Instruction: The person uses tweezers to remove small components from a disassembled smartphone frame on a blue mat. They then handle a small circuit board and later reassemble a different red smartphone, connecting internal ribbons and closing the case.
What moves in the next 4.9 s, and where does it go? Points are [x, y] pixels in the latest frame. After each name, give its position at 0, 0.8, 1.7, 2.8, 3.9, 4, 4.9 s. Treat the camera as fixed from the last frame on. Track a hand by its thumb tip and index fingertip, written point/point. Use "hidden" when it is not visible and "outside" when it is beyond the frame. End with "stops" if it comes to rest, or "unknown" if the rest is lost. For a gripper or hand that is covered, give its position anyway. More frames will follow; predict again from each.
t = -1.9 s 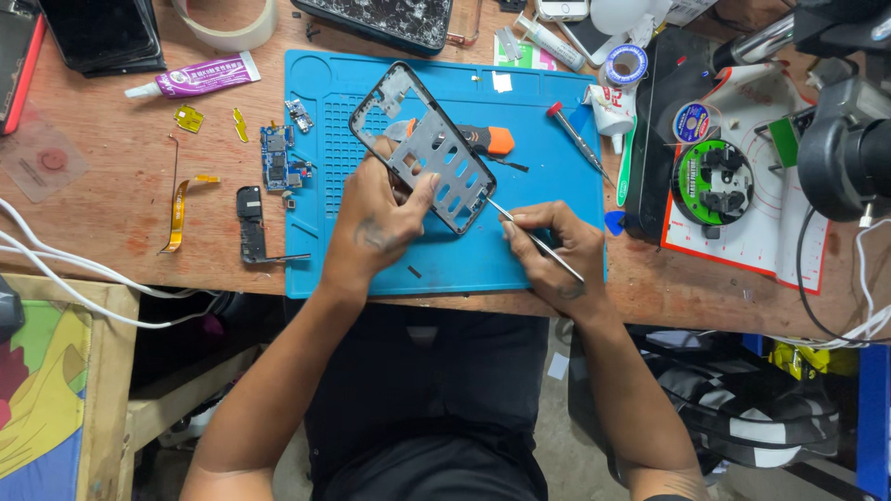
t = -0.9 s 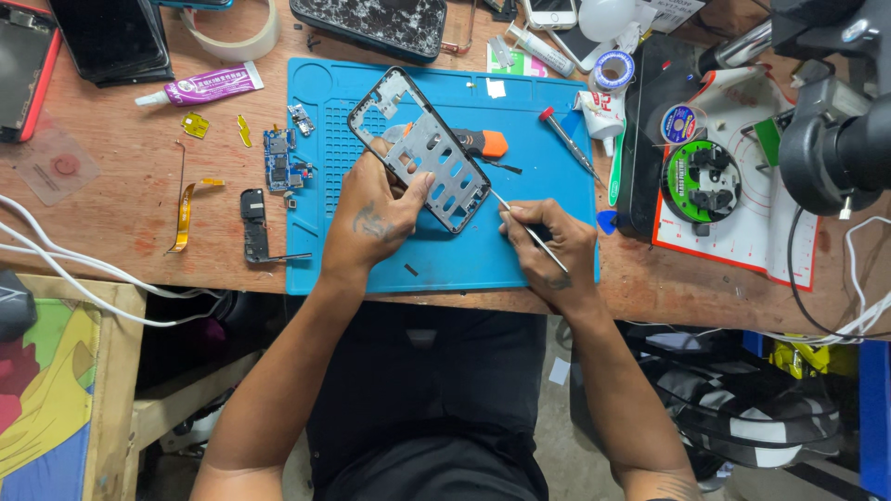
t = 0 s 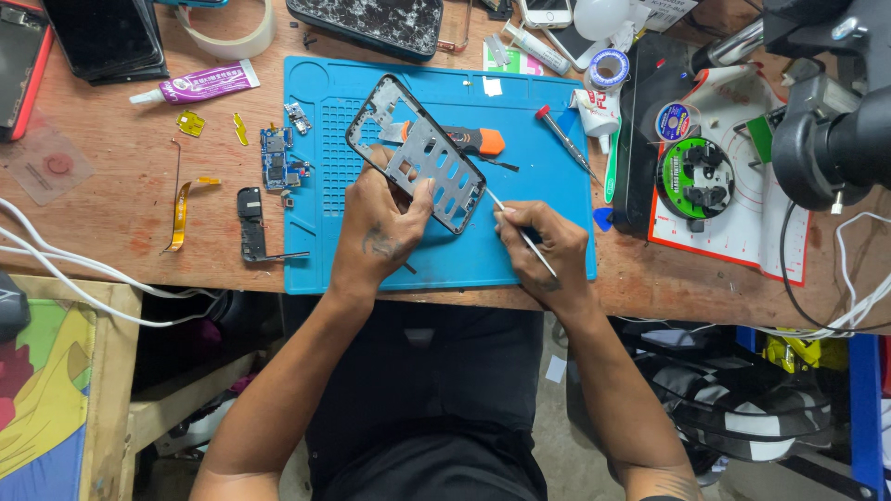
smartphone mid-frame: [416, 153] [418, 155] [435, 161] [425, 175] [438, 189] stops
metal tweezers: [523, 234] [521, 240] [516, 244] [530, 314] [514, 267] stops
left hand: [430, 181]/[413, 176] [433, 182]/[414, 175] [451, 194]/[426, 182] [429, 187]/[417, 181] [439, 191]/[428, 169] [438, 189]/[428, 166] [430, 179]/[427, 172]
right hand: [501, 216]/[507, 215] [497, 220]/[505, 221] [497, 220]/[507, 226] [486, 281]/[504, 232] [487, 252]/[491, 243] [484, 250]/[488, 240] [491, 253]/[492, 239]

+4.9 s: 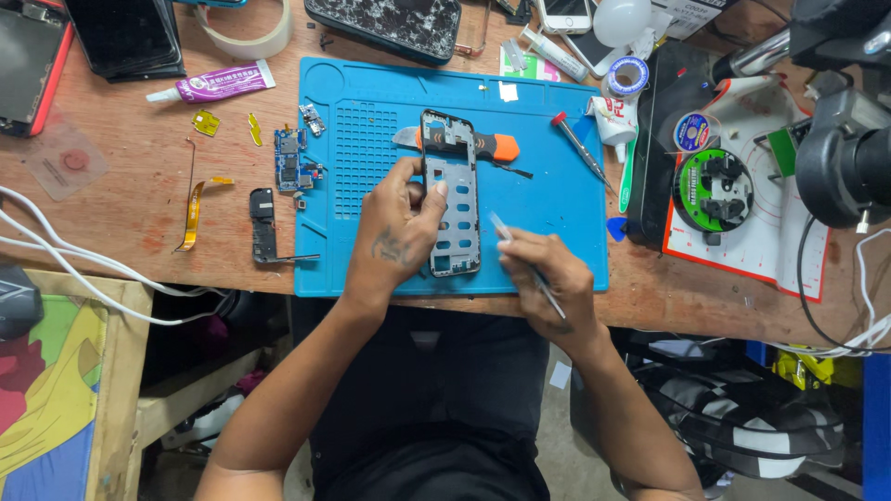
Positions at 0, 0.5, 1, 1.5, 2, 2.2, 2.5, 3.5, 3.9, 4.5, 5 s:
smartphone mid-frame: [451, 192] [470, 218] [494, 203] [445, 224] [438, 234] [437, 242] [437, 259] [430, 248] [431, 241] stops
metal tweezers: [529, 269] [546, 278] [548, 274] [515, 289] [541, 267] [542, 260] [593, 250] [571, 187] [530, 204] stops
left hand: [445, 183]/[442, 175] [455, 221]/[456, 199] [469, 252]/[425, 172] [423, 228]/[457, 218] [420, 237]/[442, 230] [424, 247]/[439, 233] [429, 267]/[432, 251] [460, 276]/[425, 191] [464, 275]/[423, 193] [461, 269]/[421, 190] [461, 266]/[420, 189]
right hand: [504, 259]/[505, 245] [499, 265]/[518, 250] [510, 249]/[536, 246] [469, 293]/[486, 266] [505, 270]/[509, 242] [510, 256]/[515, 226] [560, 240]/[555, 233] [547, 190]/[548, 184] [506, 207]/[513, 203] [506, 207]/[514, 204] [511, 215]/[518, 210]

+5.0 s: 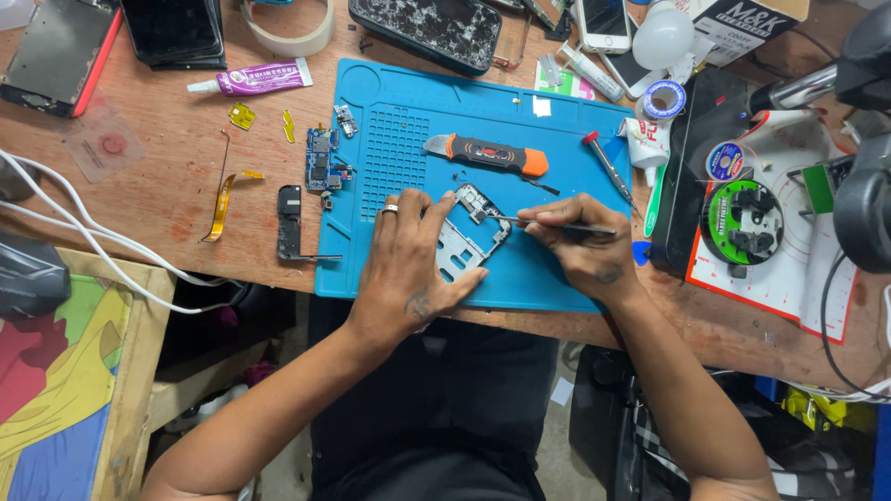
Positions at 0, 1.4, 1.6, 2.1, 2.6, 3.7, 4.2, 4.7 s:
metal tweezers: [554, 224] [538, 218] [539, 217] [538, 222] [535, 225] [552, 204] [611, 178] [556, 202]
small dark round component: hidden hidden hidden hidden hidden hidden [538, 207] [518, 180]
left hand: [481, 276]/[447, 196] [479, 276]/[444, 195] [479, 274]/[445, 194] [479, 274]/[443, 194] [479, 273]/[442, 195] [482, 275]/[441, 196] [481, 275]/[440, 193] [463, 250]/[446, 210]
right hand: [534, 227]/[542, 224] [540, 228]/[524, 212] [549, 226]/[526, 215] [533, 230]/[524, 218] [524, 229]/[520, 222] [518, 212]/[520, 199] [590, 183]/[588, 175] [537, 205]/[540, 196]

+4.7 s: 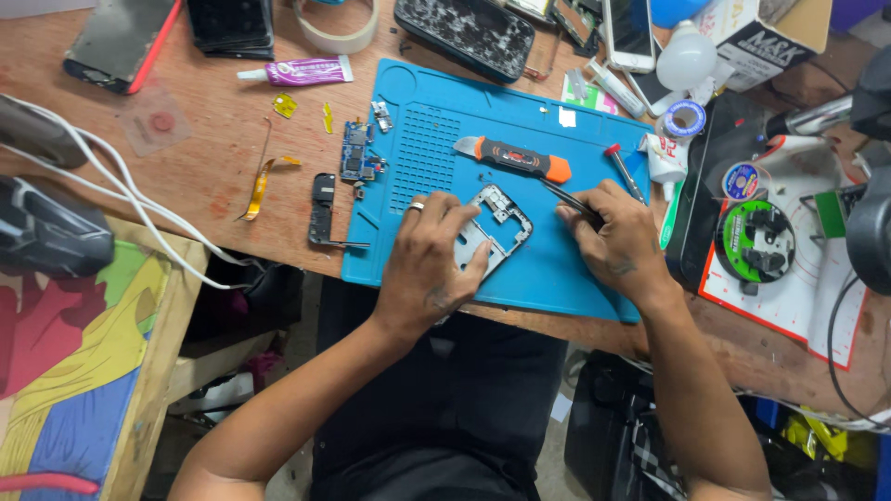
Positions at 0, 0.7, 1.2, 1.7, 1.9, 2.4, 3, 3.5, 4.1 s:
smartphone mid-frame: [473, 246] [471, 244] [476, 242] [499, 272] [503, 286] [488, 309] [477, 301] [490, 259] [484, 260]
metal tweezers: [579, 207] [420, 136] [573, 198] [582, 252] [602, 262] [584, 271] [579, 268] [573, 248] [549, 259]
small dark round component: [544, 184] [369, 133] [392, 147] stops
left hand: [488, 247]/[474, 208] [500, 252]/[471, 215] [498, 283]/[478, 186] [515, 314]/[510, 215] [512, 327]/[501, 231] [526, 353]/[487, 250] [487, 251]/[490, 230] [518, 292]/[498, 204] [518, 297]/[498, 209]
right hand: [561, 209]/[564, 201] [409, 148]/[419, 140] [570, 207]/[577, 196] [574, 249]/[555, 250] [596, 267]/[569, 261] [558, 282]/[545, 280] [555, 279]/[542, 279] [563, 252]/[554, 231] [549, 270]/[547, 244]

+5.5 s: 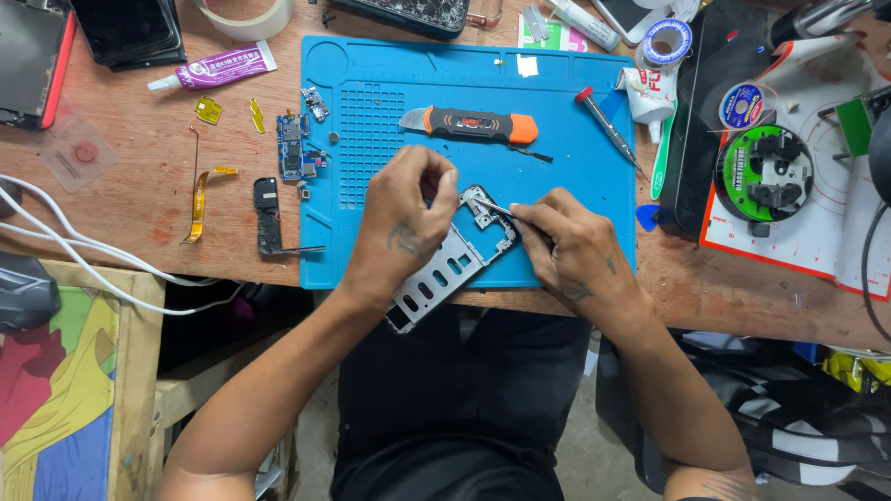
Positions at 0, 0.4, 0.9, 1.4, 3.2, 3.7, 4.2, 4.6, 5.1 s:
smartphone mid-frame: [447, 260] [447, 260] [447, 260] [447, 260] [447, 260] [447, 260] [447, 260] [450, 237] [452, 238]
metal tweezers: [518, 220] [514, 217] [515, 220] [518, 220] [554, 204] [550, 203] [554, 217] [558, 211] [571, 205]
small silver square component: [452, 170] [409, 157] [355, 136] [364, 140] stops
left hand: [457, 171]/[450, 180] [408, 157]/[410, 161] [338, 140]/[349, 136] [382, 188]/[381, 171] unknown
right hand: [518, 225]/[513, 208] [517, 224]/[512, 208] [517, 225]/[512, 208] [516, 225]/[511, 208] [548, 207]/[543, 190] [543, 207]/[540, 190] [548, 218]/[545, 198] [560, 221]/[557, 201] [565, 218]/[570, 195]

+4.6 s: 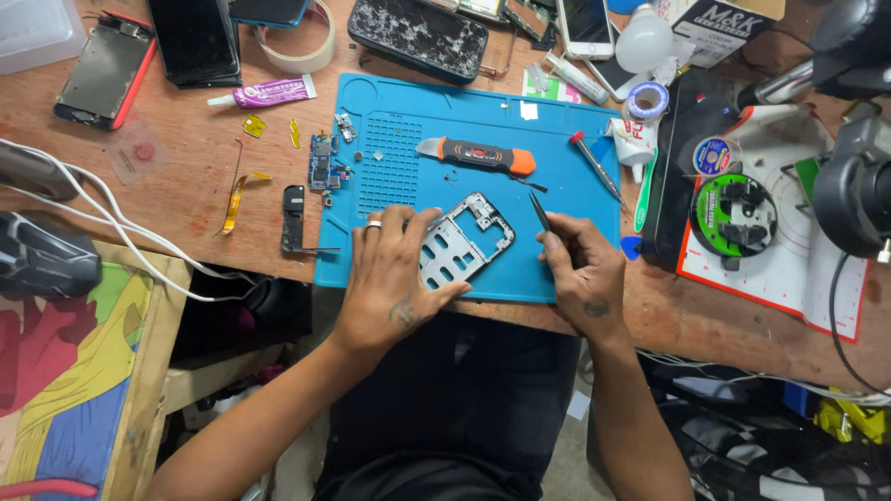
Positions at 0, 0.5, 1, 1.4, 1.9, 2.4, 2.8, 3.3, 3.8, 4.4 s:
smartphone mid-frame: [450, 253] [451, 252] [384, 300] [440, 334] [283, 426] outside outside outside hidden hidden
metal tweezers: [547, 227] [559, 222] [531, 249] [527, 251] [515, 247] [513, 245] [513, 246] stops
left hand: [469, 292]/[438, 213] [463, 306]/[422, 229] [324, 324]/[391, 268] [415, 371]/[428, 342] [272, 443]/[257, 428] [145, 488]/[123, 486] [177, 458]/[152, 472] [283, 413]/[280, 400] [287, 290]/[279, 265] [258, 260]/[255, 262]
right hand: [548, 236]/[547, 219] [553, 232]/[558, 213] [529, 253]/[531, 236] [523, 259]/[528, 240] [515, 259]/[516, 244] [515, 258]/[515, 243] [510, 255]/[513, 243] [507, 256]/[509, 235] stops

